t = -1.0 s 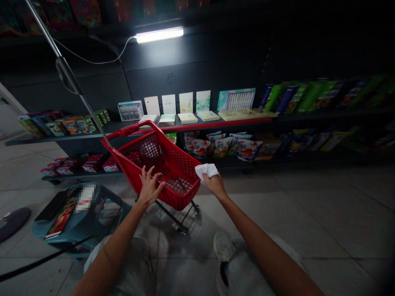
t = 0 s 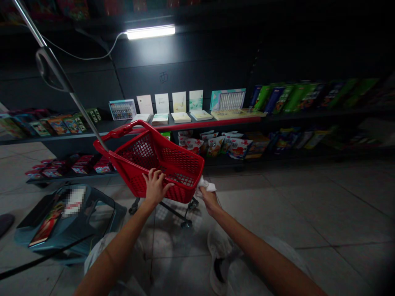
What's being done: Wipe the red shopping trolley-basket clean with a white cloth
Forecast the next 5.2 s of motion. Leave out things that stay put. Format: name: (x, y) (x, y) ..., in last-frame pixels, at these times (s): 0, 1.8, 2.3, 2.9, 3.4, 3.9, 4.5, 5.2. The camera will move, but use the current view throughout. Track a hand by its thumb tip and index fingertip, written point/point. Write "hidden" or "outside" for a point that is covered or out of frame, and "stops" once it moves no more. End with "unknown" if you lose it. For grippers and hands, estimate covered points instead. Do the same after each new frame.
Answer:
red shopping trolley: (156, 166) (145, 165) (144, 164) (144, 164) (145, 165) (145, 164) (148, 167) (147, 168)
white cloth: (207, 186) (197, 174) (189, 196) (199, 176) (198, 180) (192, 195) (194, 165) (193, 167)
left hand: (170, 182)/(167, 177) (178, 188)/(179, 183) (179, 188)/(180, 183) (179, 189)/(180, 184) (177, 194)/(178, 188) (176, 194)/(178, 188) (181, 199)/(180, 193) (178, 201)/(176, 200)
right hand: (200, 185)/(201, 182) (194, 169)/(192, 172) (184, 195)/(184, 193) (192, 172)/(196, 174) (192, 175)/(193, 178) (186, 190)/(187, 190) (197, 169)/(196, 162) (197, 170)/(194, 164)

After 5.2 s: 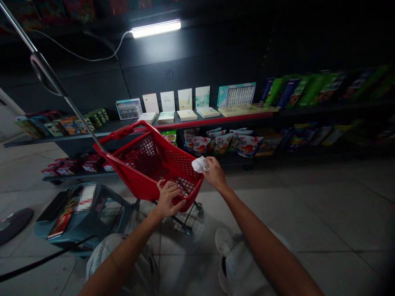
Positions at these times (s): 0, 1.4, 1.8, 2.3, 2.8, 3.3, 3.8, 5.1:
red shopping trolley: (154, 166) (164, 169) (172, 169) (177, 165) (177, 165) (176, 162) stops
white cloth: (200, 165) (203, 170) (209, 172) (207, 172) (201, 173) (198, 171) (194, 170) (189, 148)
left hand: (186, 200)/(183, 198) (187, 209)/(183, 211) (185, 203)/(181, 208) (176, 193)/(177, 192) (164, 184)/(157, 169) (162, 182)/(158, 168) (161, 184)/(157, 169) (159, 187)/(164, 177)
right hand: (204, 168)/(201, 162) (205, 173)/(202, 165) (209, 175)/(208, 169) (208, 174)/(208, 171) (203, 174)/(202, 169) (199, 172)/(199, 170) (196, 172)/(196, 166) (190, 148)/(190, 141)

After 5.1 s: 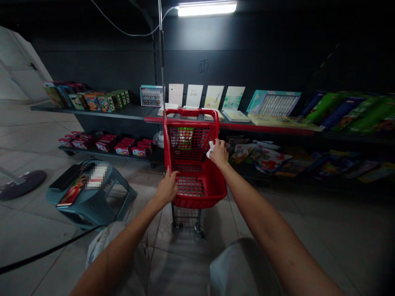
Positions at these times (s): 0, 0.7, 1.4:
red shopping trolley: (191, 161) (194, 172) (192, 180)
white cloth: (210, 150) (213, 165) (205, 165)
left hand: (173, 184)/(180, 174) (169, 174)/(165, 161) (170, 170)/(168, 154)
right hand: (213, 150)/(214, 142) (216, 169)/(216, 157) (212, 169)/(206, 162)

